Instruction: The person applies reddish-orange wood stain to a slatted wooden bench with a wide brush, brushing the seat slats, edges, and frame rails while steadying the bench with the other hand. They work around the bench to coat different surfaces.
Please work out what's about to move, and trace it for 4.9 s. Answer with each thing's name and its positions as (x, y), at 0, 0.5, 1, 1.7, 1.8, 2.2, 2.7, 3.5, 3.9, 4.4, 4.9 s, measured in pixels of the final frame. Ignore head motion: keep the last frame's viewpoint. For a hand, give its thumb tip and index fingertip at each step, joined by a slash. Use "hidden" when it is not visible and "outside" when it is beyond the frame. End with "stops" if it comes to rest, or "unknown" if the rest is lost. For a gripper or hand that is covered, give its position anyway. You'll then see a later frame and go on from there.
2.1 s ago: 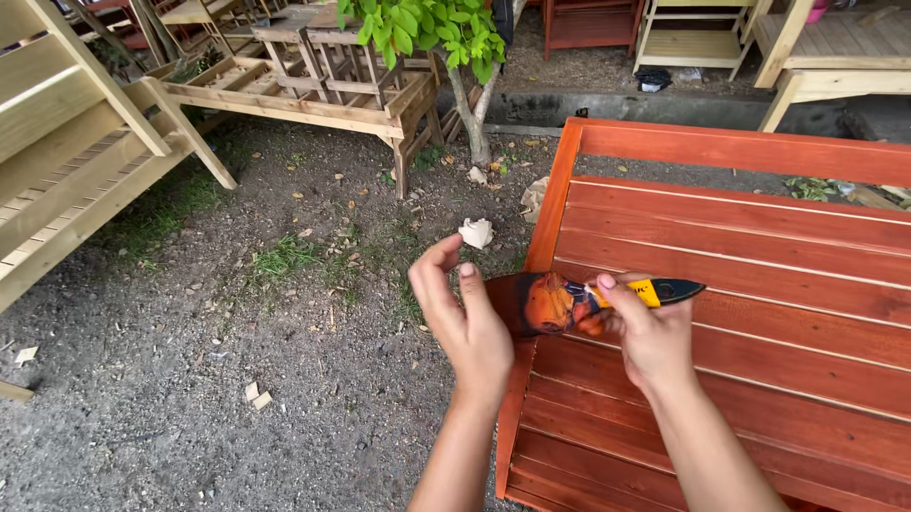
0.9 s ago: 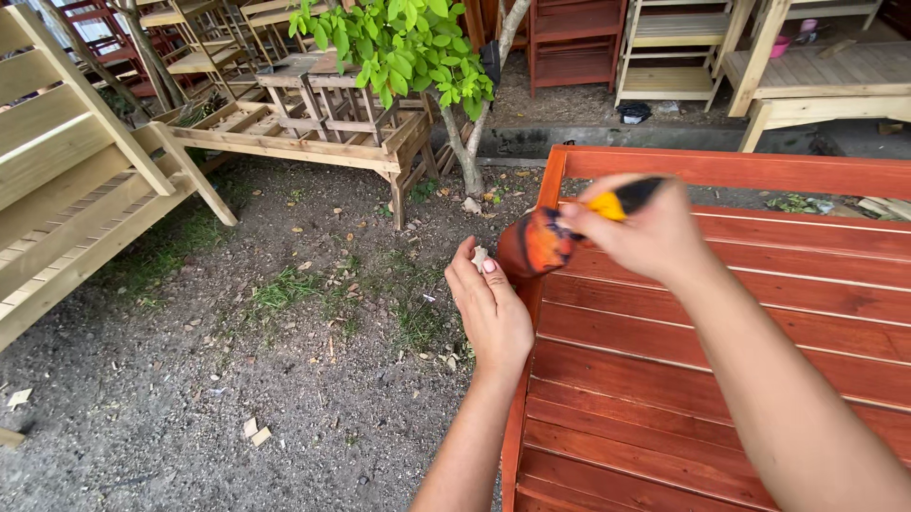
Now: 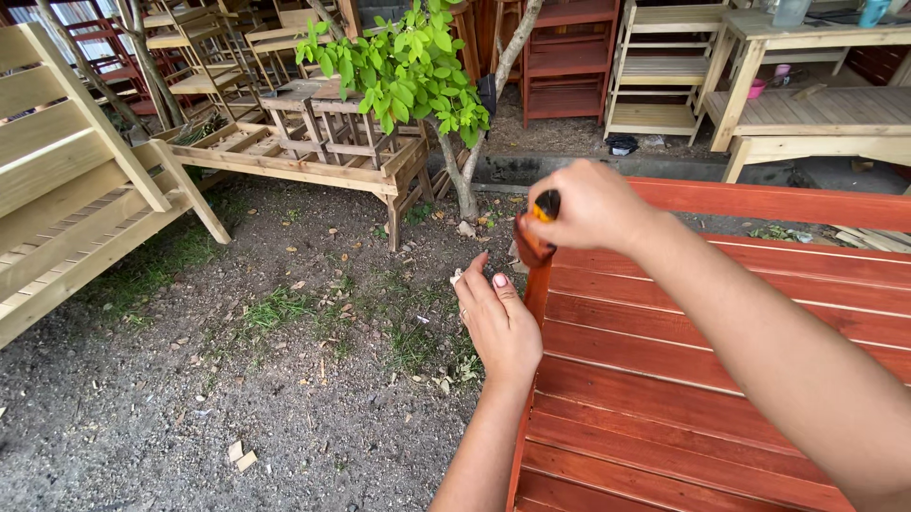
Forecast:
wide paintbrush with yellow and black handle: (541, 222) (636, 241) (650, 247) (659, 242) (661, 242) (658, 239) (642, 228) (666, 117) (676, 44) (687, 95) (689, 90)
left hand: (497, 274)/(483, 254) (526, 284)/(528, 277) (542, 270)/(543, 276) (552, 256)/(550, 268) (544, 257)/(540, 273) (551, 250)/(527, 244) (542, 230)/(516, 220) (632, 141)/(607, 136) (736, 108)/(721, 80) (706, 156)/(686, 139) (691, 164)/(680, 144)
right hand: (527, 226)/(544, 220) (651, 231)/(653, 236) (660, 235)/(666, 245) (668, 231)/(669, 239) (670, 231)/(673, 240) (664, 229)/(668, 239) (652, 213)/(652, 221) (674, 99)/(678, 110) (680, 26)/(686, 39) (692, 86)/(697, 92) (695, 79)/(701, 89)

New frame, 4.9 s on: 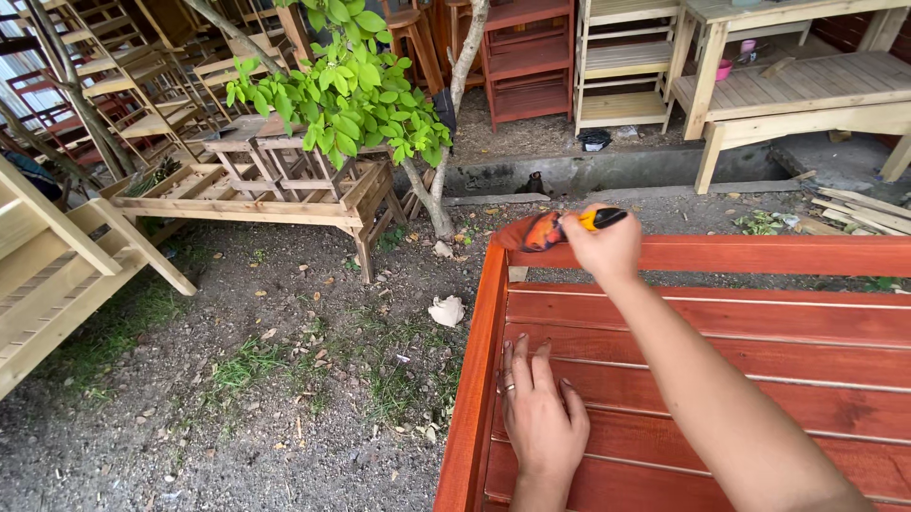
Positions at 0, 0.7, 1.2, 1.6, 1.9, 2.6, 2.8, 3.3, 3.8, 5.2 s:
wide paintbrush with yellow and black handle: (561, 228) outside (663, 348) (721, 357) (681, 327) (770, 349) (843, 368) (587, 345) (651, 342) (714, 356)
left hand: (561, 384)/(542, 345) (576, 476)/(556, 433) (546, 439)/(532, 408) (567, 448)/(555, 413) (637, 422)/(614, 382) (654, 428)/(602, 378) (651, 425)/(604, 378) (599, 408)/(552, 364) (599, 404)/(557, 362) (637, 409)/(588, 366)
right hand: (567, 211)/(579, 226) outside (676, 372)/(658, 348) (717, 375)/(707, 346) (682, 347)/(679, 324) (774, 368)/(770, 338) (852, 348)/(841, 354) (594, 340)/(609, 336) (652, 320)/(649, 310) (720, 347)/(762, 335)

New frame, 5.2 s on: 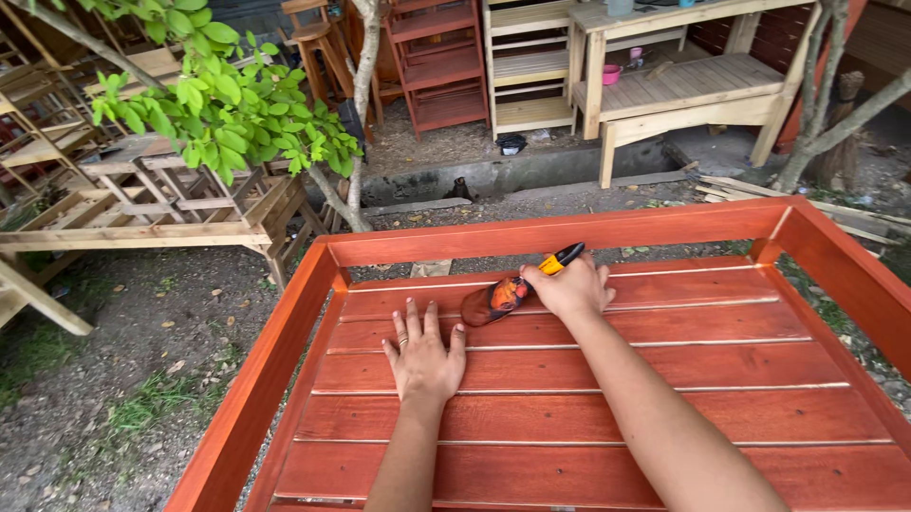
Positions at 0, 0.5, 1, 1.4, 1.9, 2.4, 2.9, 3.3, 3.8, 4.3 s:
wide paintbrush with yellow and black handle: (524, 283) (529, 282) (675, 268) (763, 272) (646, 347) (391, 395) (865, 424) (533, 396) outside outside
left hand: (458, 326)/(428, 301) (459, 329)/(428, 304) (462, 329)/(432, 304) (467, 337)/(434, 308) (424, 349)/(412, 320) (336, 455)/(329, 420) (367, 474)/(352, 425) (544, 468)/(524, 402) (766, 499)/(767, 430) (755, 470)/(721, 397)
right hand: (523, 273)/(558, 263) (528, 271)/(557, 269) (676, 257)/(713, 262) (759, 252)/(784, 267) (625, 331)/(641, 332) (373, 391)/(395, 377) (852, 405)/(905, 436) (511, 397)/(528, 406) (889, 423)/outside outside

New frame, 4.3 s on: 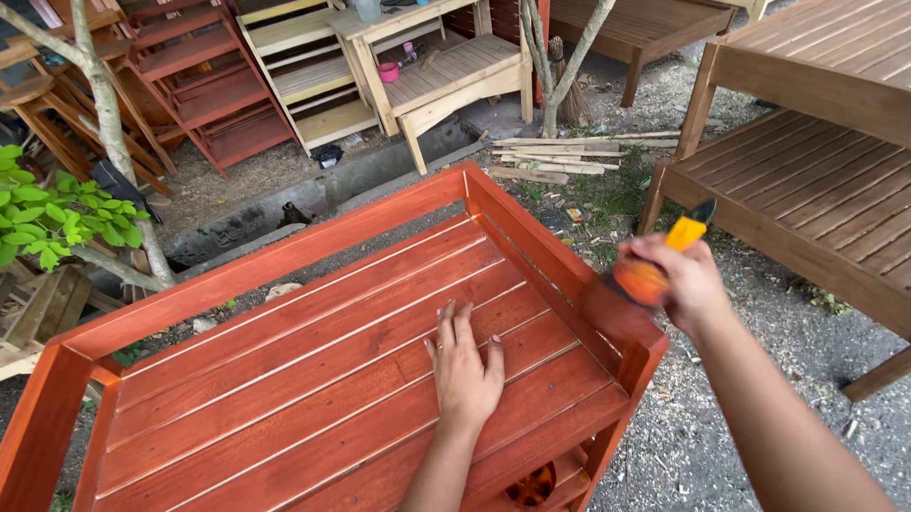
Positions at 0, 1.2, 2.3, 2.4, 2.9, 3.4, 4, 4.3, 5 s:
wide paintbrush with yellow and black handle: (655, 266) (687, 284) (640, 357) (628, 398) (604, 404) (625, 355) (773, 287) (789, 295) (733, 298)
left hand: (490, 336)/(463, 302) (499, 346)/(468, 312) (511, 350)/(488, 321) (513, 350)/(491, 321) (515, 351)/(494, 319) (514, 346)/(494, 316) (513, 346)/(491, 315) (510, 349)/(487, 319) (500, 350)/(477, 320)
right hand: (641, 247)/(635, 247) (678, 261)/(678, 259) (633, 354)/(643, 349) (618, 375)/(622, 370) (620, 379)/(607, 372) (627, 358)/(621, 341) (748, 244)/(766, 268) (778, 265)/(780, 267) (724, 274)/(723, 271)

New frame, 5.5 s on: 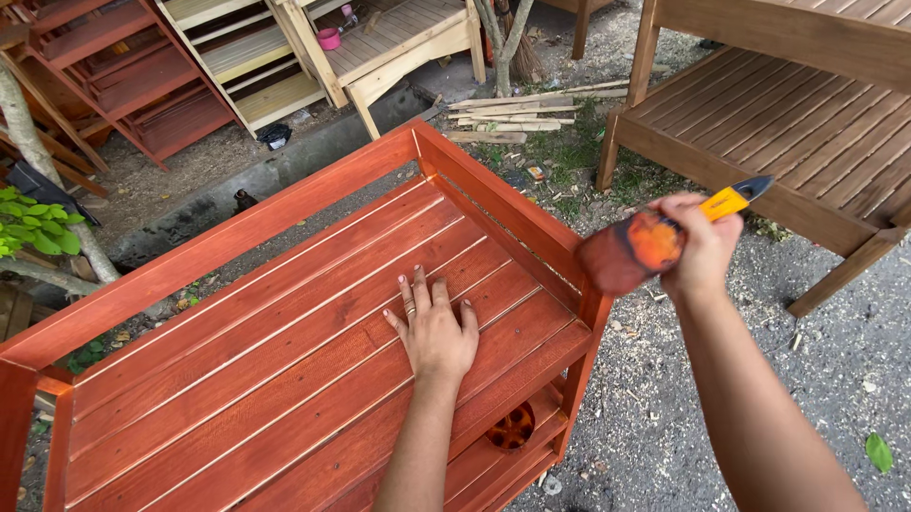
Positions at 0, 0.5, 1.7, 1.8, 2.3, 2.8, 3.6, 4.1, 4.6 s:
wide paintbrush with yellow and black handle: (675, 228) (776, 258) (687, 270) (651, 288) (667, 262) (656, 278) (609, 191) (577, 216) (529, 242)
right hand: (674, 206)/(672, 204) (784, 237)/(773, 237) (670, 264)/(656, 256) (642, 271)/(633, 267) (653, 254)/(645, 248) (637, 264)/(640, 263) (584, 180)/(581, 182) (552, 229)/(553, 225) (519, 259)/(532, 242)

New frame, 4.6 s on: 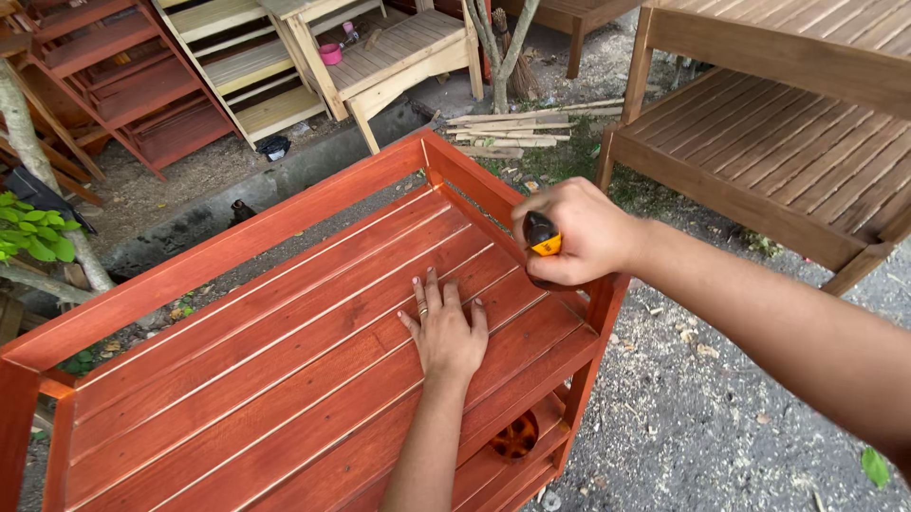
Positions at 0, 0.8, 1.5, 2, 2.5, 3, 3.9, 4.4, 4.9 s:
wide paintbrush with yellow and black handle: (544, 242) (515, 260) (533, 274) (429, 328) (399, 351) (422, 309) (386, 359) (433, 340) (486, 283)
left hand: (475, 306)/(450, 283) (474, 304)/(448, 283) (470, 303)/(447, 278) (253, 427)/(226, 408) (230, 436)/(210, 411) (235, 440)/(218, 415) (212, 448)/(194, 424) (217, 444)/(203, 420) (224, 441)/(207, 413)
right hand: (534, 258)/(547, 243) (522, 279)/(537, 262) (523, 287)/(535, 270) (405, 312)/(424, 326) (379, 338)/(404, 316) (407, 307)/(422, 310) (367, 359)/(379, 360) (421, 334)/(423, 329) (473, 277)/(477, 273)

